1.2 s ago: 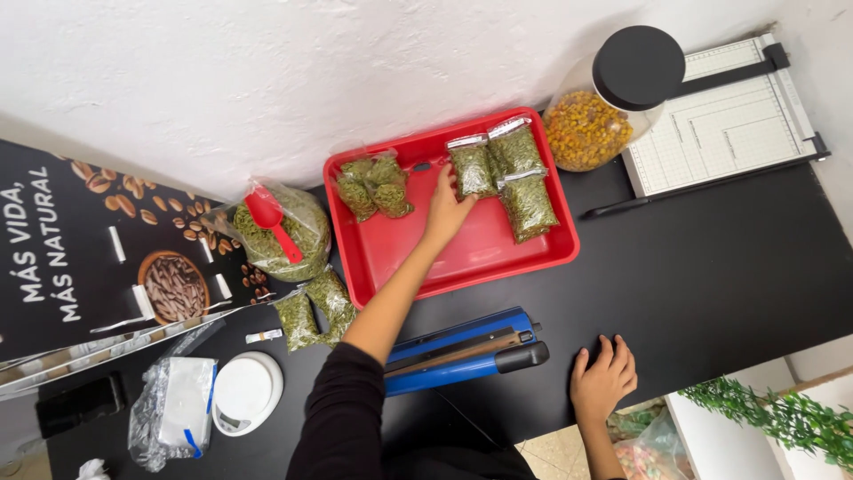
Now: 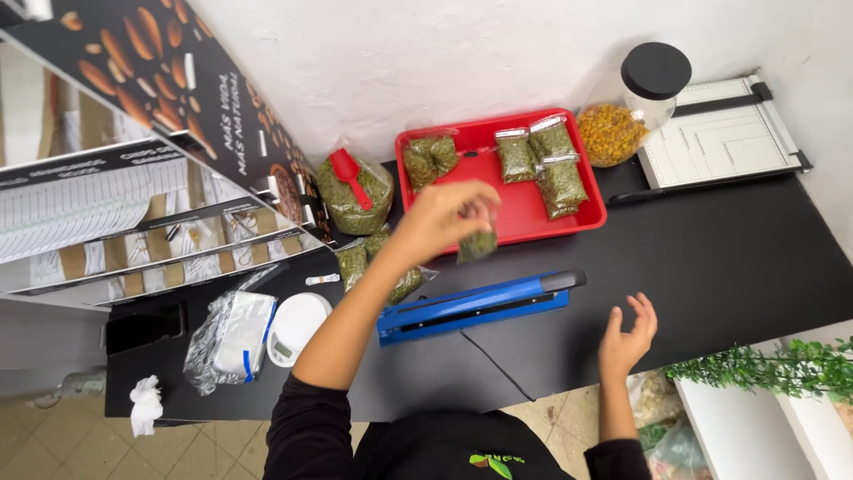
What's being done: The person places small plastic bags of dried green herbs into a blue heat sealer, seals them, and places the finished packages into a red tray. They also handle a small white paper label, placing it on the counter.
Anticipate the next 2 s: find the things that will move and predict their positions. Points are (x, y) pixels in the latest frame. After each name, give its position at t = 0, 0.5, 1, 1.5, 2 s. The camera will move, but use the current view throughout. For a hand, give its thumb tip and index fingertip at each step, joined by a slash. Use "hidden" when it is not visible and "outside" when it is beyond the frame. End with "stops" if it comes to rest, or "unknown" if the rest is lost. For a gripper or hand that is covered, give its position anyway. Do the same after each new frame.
small unlabeled bag of green herbs: (477, 243) (471, 369) (480, 365) (469, 365) (467, 369)
left hand: (489, 232)/(499, 204) (488, 366)/(500, 345) (467, 384)/(463, 339) (459, 379)/(460, 346) (461, 370)/(460, 348)
right hand: (616, 309)/(629, 300) (467, 388)/(471, 344) (458, 391)/(472, 349) (451, 381)/(458, 344) (475, 373)/(476, 364)

